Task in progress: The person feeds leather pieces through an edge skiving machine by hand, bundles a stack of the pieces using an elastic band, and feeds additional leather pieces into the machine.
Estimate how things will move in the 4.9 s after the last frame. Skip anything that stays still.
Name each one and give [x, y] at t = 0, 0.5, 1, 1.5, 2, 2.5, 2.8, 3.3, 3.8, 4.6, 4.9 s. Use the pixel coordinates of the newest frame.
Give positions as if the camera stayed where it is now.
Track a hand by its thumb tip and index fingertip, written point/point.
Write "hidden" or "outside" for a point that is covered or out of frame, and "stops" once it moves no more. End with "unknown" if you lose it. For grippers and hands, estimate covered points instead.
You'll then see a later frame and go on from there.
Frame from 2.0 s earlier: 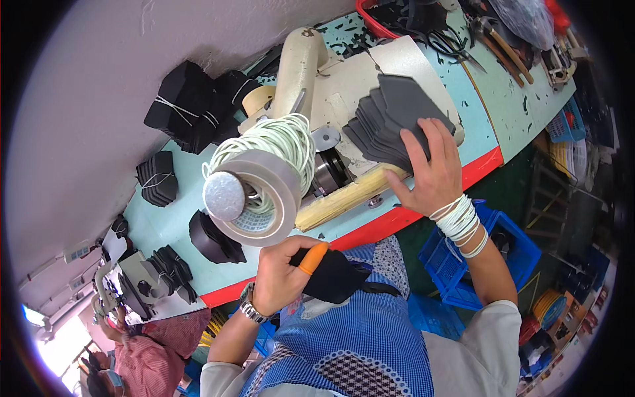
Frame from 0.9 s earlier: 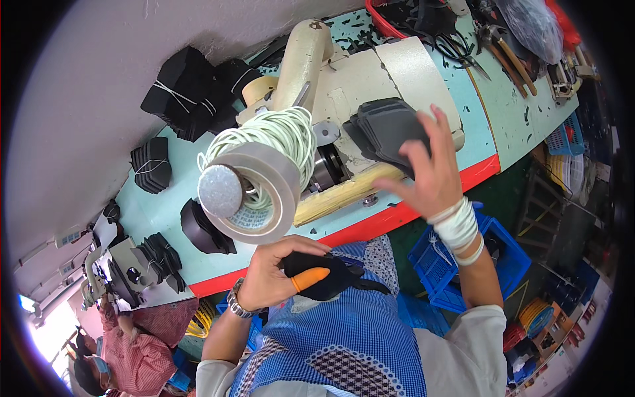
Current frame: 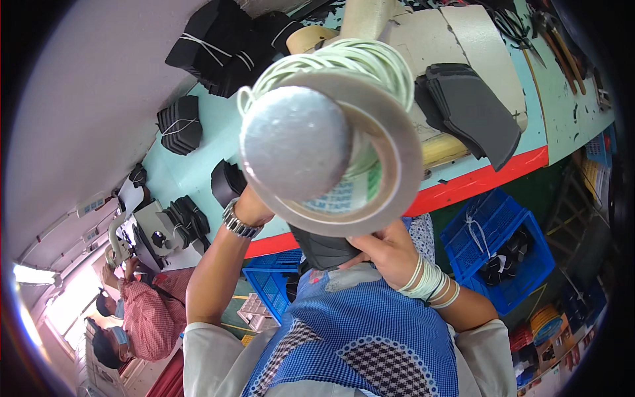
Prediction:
stack of dark grey leather pieces: [466, 111] [466, 111] [466, 111] [466, 111] [466, 111] [466, 111] [466, 111] [466, 111] [466, 111] [523, 94] [527, 127]
small bunch of black leather pieces: [327, 248] [334, 254] [346, 243] [337, 253] [354, 240] [370, 221] [406, 203] [396, 192] [465, 78] hidden hidden
left hand: [305, 180]/[300, 151] [301, 177]/[309, 152] [296, 175]/[302, 151] [283, 164]/[289, 139] [297, 180]/[301, 155] [288, 163]/[299, 161] [319, 170]/[319, 182] [346, 186]/[352, 179] [433, 248]/[441, 206] [493, 107]/[497, 33] [498, 155]/[506, 94]
right hand: [348, 231]/[336, 226] [358, 224]/[350, 221] [364, 225]/[353, 214] [359, 237]/[352, 223] [368, 237]/[361, 222] [360, 241]/[354, 229] [384, 224]/[383, 207] [384, 234]/[391, 202] [471, 121]/[475, 83] [555, 83]/[525, 37] [526, 109]/[511, 55]

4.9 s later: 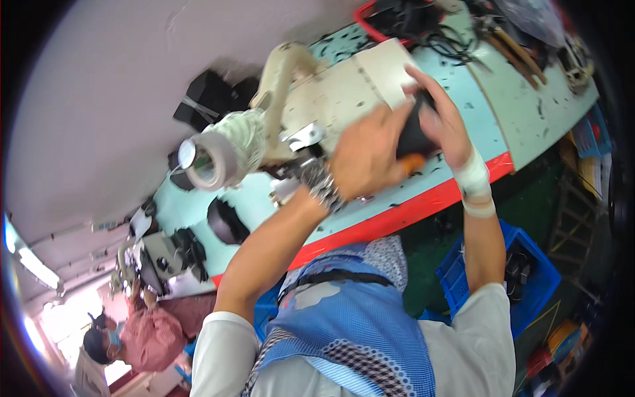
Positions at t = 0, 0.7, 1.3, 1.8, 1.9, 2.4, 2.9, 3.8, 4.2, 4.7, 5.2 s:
stack of dark grey leather pieces: [417, 127] [267, 241] [224, 218] hidden hidden hidden hidden [290, 270] [266, 252] [242, 233] hidden
left hand: [414, 164]/[409, 108] [265, 186]/[272, 191] [264, 210]/[268, 212] [259, 227]/[262, 229] [258, 230]/[260, 232] [265, 226]/[266, 229] [247, 225]/[249, 230] [282, 246]/[279, 237] [271, 192]/[280, 184] [271, 198]/[280, 193] [272, 198]/[280, 196]
right hand: [416, 113]/[409, 73] [363, 196]/[361, 169] [347, 158]/[335, 126] [334, 189]/[330, 181] [355, 190]/[351, 183] [353, 197]/[344, 190] [331, 186]/[321, 173] [392, 142]/[389, 120] [341, 184]/[325, 155] [360, 193]/[353, 186] [349, 200]/[341, 190]

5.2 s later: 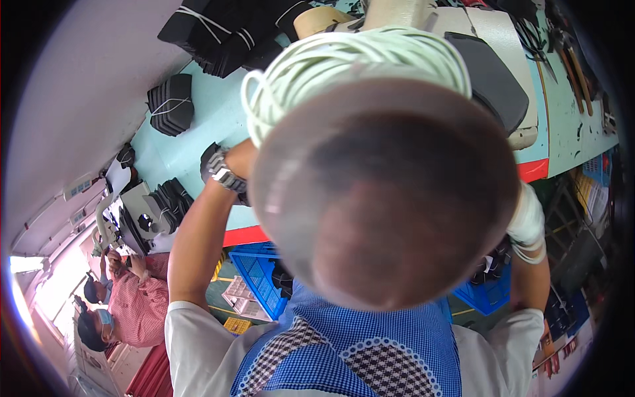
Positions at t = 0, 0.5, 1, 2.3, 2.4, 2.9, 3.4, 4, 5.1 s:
stack of dark grey leather pieces: hidden hidden hidden [370, 271] [368, 263] hidden hidden hidden [494, 74]
left hand: [309, 159]/[314, 153] [312, 181]/[314, 174] [299, 199]/[300, 194] [336, 246]/[343, 241] [326, 247]/[335, 238] [314, 182]/[314, 176] [311, 192]/[308, 186] [307, 193]/[304, 189] [309, 158]/[306, 145]
right hand: [433, 190]/[427, 176] [410, 169]/[397, 153] [430, 159]/[437, 128] [487, 109]/[512, 80] [481, 98]/[515, 52] [417, 152]/[411, 101] [416, 163]/[415, 150] [439, 193]/[433, 180] [421, 152]/[412, 118]

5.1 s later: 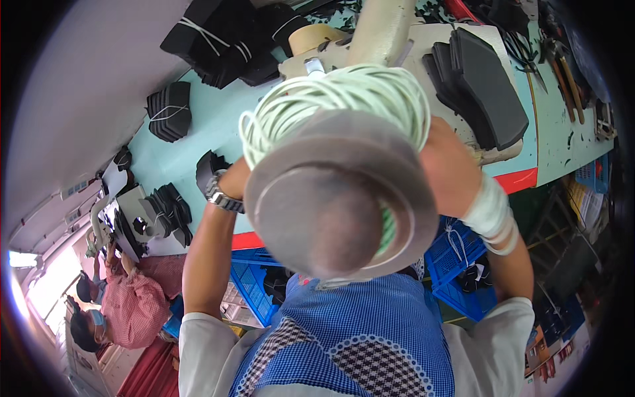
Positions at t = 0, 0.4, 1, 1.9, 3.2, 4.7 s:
stack of dark grey leather pieces: [478, 87] [478, 87] [478, 87] [542, 142] [247, 168] [312, 286]
curved stack of black leather pieces: [209, 171] [209, 171] [209, 171] [209, 171] [278, 177] hidden
left hand: [300, 168]/[298, 155] [310, 167]/[302, 176] [444, 201]/[443, 197] [470, 203]/[471, 189] [263, 183]/[247, 163] [298, 311]/[315, 252]
right hand: [405, 164]/[397, 132] [426, 184]/[421, 176] [514, 101]/[532, 93] [553, 153]/[534, 141] [252, 175]/[253, 178] [335, 286]/[310, 269]

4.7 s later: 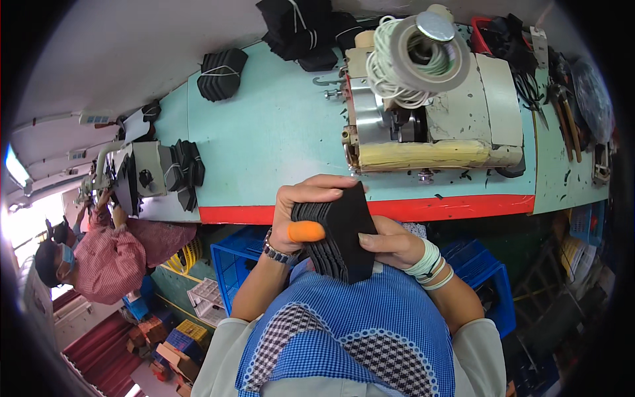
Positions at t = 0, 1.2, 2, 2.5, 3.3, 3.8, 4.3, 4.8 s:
stack of dark grey leather pieces: [335, 232] [357, 205] [377, 184] [376, 181] [380, 179] [387, 178] stops
left hand: [322, 246]/[352, 188] [359, 160]/[355, 141] [339, 151]/[335, 155] [331, 151]/[324, 151] [348, 148]/[338, 151] [357, 147]/[339, 161] [343, 147]/[345, 147] [343, 147]/[343, 146]
right hand: [359, 236]/[329, 229] [394, 199]/[384, 194] [397, 195]/[391, 186] [401, 195]/[396, 185] [403, 198]/[404, 183] [404, 196]/[406, 179] [412, 194]/[421, 175] [413, 197]/[426, 173]

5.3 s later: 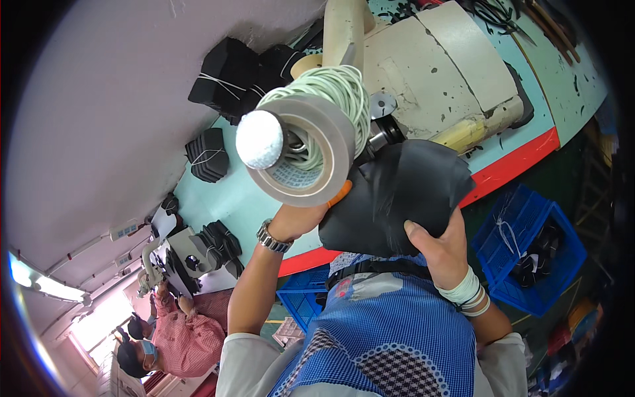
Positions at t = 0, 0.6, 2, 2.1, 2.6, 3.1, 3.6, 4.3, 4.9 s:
stack of dark grey leather pieces: [397, 198] [403, 197] [425, 250] [437, 246] [394, 280] [383, 281] [383, 225] [386, 233] [391, 243]
left hand: [338, 196]/[340, 190] [338, 198]/[341, 187] [409, 280]/[450, 219] [424, 275]/[445, 208] [322, 266]/[371, 185] [359, 267]/[390, 228] [350, 217]/[361, 197] [318, 199]/[340, 177] [342, 202]/[340, 177]
right hand: [410, 226]/[420, 191] [414, 226]/[428, 191] [458, 263]/[431, 222] [438, 253]/[434, 215] [423, 314]/[399, 260] [397, 271]/[376, 260] [411, 224]/[401, 213] [422, 191]/[414, 190] [424, 195]/[414, 191]

